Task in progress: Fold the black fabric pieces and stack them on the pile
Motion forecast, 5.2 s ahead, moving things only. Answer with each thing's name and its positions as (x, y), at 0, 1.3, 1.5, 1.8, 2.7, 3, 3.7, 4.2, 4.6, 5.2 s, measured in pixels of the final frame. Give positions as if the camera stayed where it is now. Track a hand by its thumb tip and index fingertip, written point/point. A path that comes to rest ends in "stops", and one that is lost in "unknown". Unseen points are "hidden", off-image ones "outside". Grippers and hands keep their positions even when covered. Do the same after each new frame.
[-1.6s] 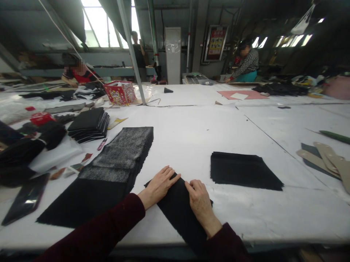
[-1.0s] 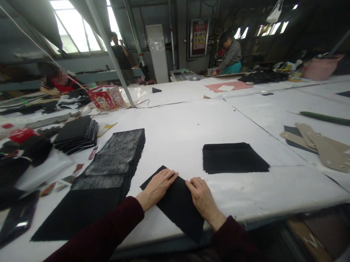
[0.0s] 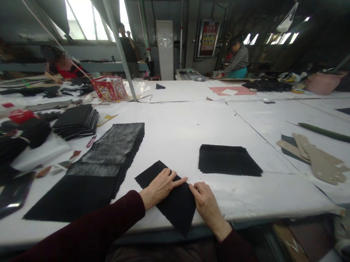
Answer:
black fabric piece: (173, 199) (169, 200) (167, 198) (168, 196) (222, 170) (222, 161) (227, 160) stops
black fabric piece: (74, 196) (74, 196) (74, 196) (74, 196) (74, 196) (74, 196) (78, 198) (83, 202) (95, 200) (111, 197)
left hand: (173, 184)/(188, 177) (172, 186)/(185, 178) (169, 185)/(182, 177) (162, 174)/(169, 170) (206, 152)/(207, 153) (203, 150)/(204, 147) (101, 184)/(105, 187) (96, 183)/(97, 184) unknown
right hand: (194, 192)/(188, 185) (188, 183)/(180, 175) (186, 186)/(179, 176) (197, 196)/(189, 186) (237, 158)/(233, 154) (238, 151)/(236, 144) (180, 167)/(180, 163) (113, 186)/(105, 189) (113, 186)/(106, 188) (138, 167)/(134, 176)

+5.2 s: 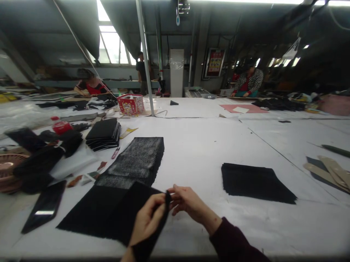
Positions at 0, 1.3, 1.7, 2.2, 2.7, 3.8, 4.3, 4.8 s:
black fabric piece: (139, 215) (183, 226) (183, 227) (184, 227) (184, 227) (184, 228) (185, 222) (185, 221)
left hand: (168, 202)/(170, 202) (178, 189)/(185, 181) (178, 188)/(183, 181) (178, 188)/(182, 182) (178, 188)/(182, 179) (177, 190)/(183, 182) (176, 186)/(185, 179) (175, 185)/(186, 176)
right hand: (174, 185)/(166, 194) (188, 191)/(183, 184) (187, 190)/(183, 185) (186, 191)/(182, 186) (186, 191)/(182, 187) (186, 191)/(181, 188) (188, 187)/(185, 185) (193, 192)/(188, 189)

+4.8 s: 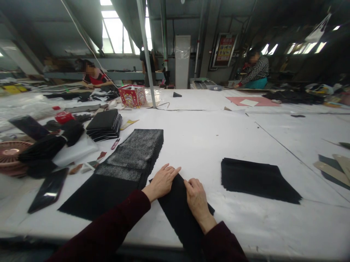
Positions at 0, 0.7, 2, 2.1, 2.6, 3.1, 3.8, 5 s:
black fabric piece: (180, 213) (182, 214) (182, 193) (181, 196) (182, 212) (182, 211) (180, 212) hidden
left hand: (171, 178)/(182, 169) (175, 185)/(186, 180) (174, 188)/(195, 190) (174, 188)/(196, 190) (183, 196)/(197, 193) (187, 199)/(202, 196) (192, 205)/(210, 201) unknown
right hand: (188, 185)/(183, 183) (191, 190)/(186, 187) (201, 203)/(199, 204) (203, 205)/(200, 205) (207, 207)/(200, 202) (209, 211)/(203, 205) (214, 217)/(207, 208) unknown

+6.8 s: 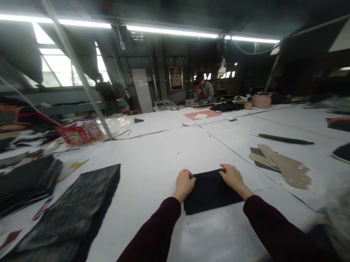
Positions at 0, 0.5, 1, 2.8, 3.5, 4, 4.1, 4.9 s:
black fabric piece: (211, 191) (201, 194) stops
black fabric piece: (211, 191) (201, 194) stops
left hand: (195, 178)/(194, 178) (123, 225)/(124, 225) outside outside outside/(124, 256) (120, 246)/(129, 232) (120, 246)/(130, 228) (119, 244)/(130, 226)

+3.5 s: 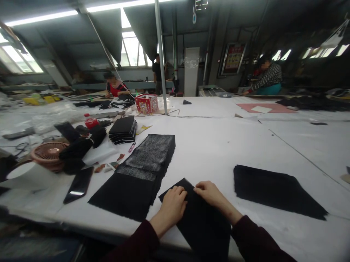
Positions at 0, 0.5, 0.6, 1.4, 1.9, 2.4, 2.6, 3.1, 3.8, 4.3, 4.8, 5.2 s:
black fabric piece: (198, 222) (189, 216) (188, 215) (188, 209) (188, 208) (187, 209) (188, 211) (191, 215) (196, 218) (199, 220) (201, 221) (202, 221)
left hand: (184, 200)/(187, 197) (183, 190)/(189, 185) (183, 190)/(190, 182) (182, 189)/(189, 181) (182, 188)/(188, 181) (182, 186)/(186, 177) (183, 188)/(188, 182) (182, 187)/(190, 180) (185, 192)/(196, 185) (189, 195)/(201, 190) (193, 199)/(206, 195) (196, 202)/(210, 199)
right hand: (195, 189)/(195, 192) (194, 190)/(190, 185) (194, 191)/(189, 185) (193, 193)/(188, 186) (193, 192)/(187, 185) (193, 192)/(188, 186) (192, 191)/(188, 185) (195, 190)/(191, 186) (203, 199)/(198, 192) (209, 204)/(203, 197) (215, 209)/(208, 202) (219, 213)/(212, 206)

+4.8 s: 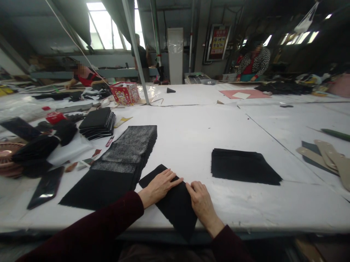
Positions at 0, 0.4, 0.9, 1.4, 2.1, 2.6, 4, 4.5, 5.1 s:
black fabric piece: (175, 203) (176, 203) (176, 203) (177, 205) (173, 197) (226, 187) (211, 159) stops
black fabric piece: (98, 189) (98, 189) (98, 189) (98, 189) (98, 189) hidden (97, 191) (117, 192) (145, 193)
left hand: (171, 184)/(184, 179) (174, 187)/(187, 182) (179, 190)/(191, 185) (180, 193)/(196, 189) (169, 175)/(171, 175) (208, 170)/(211, 169) (116, 180)/(120, 179) unknown
right hand: (191, 190)/(185, 185) (195, 193)/(189, 188) (198, 197)/(192, 191) (210, 208)/(203, 202) (195, 196)/(192, 192) (238, 179)/(233, 173) (131, 181)/(125, 184) (130, 179)/(125, 182) (161, 164)/(158, 176)

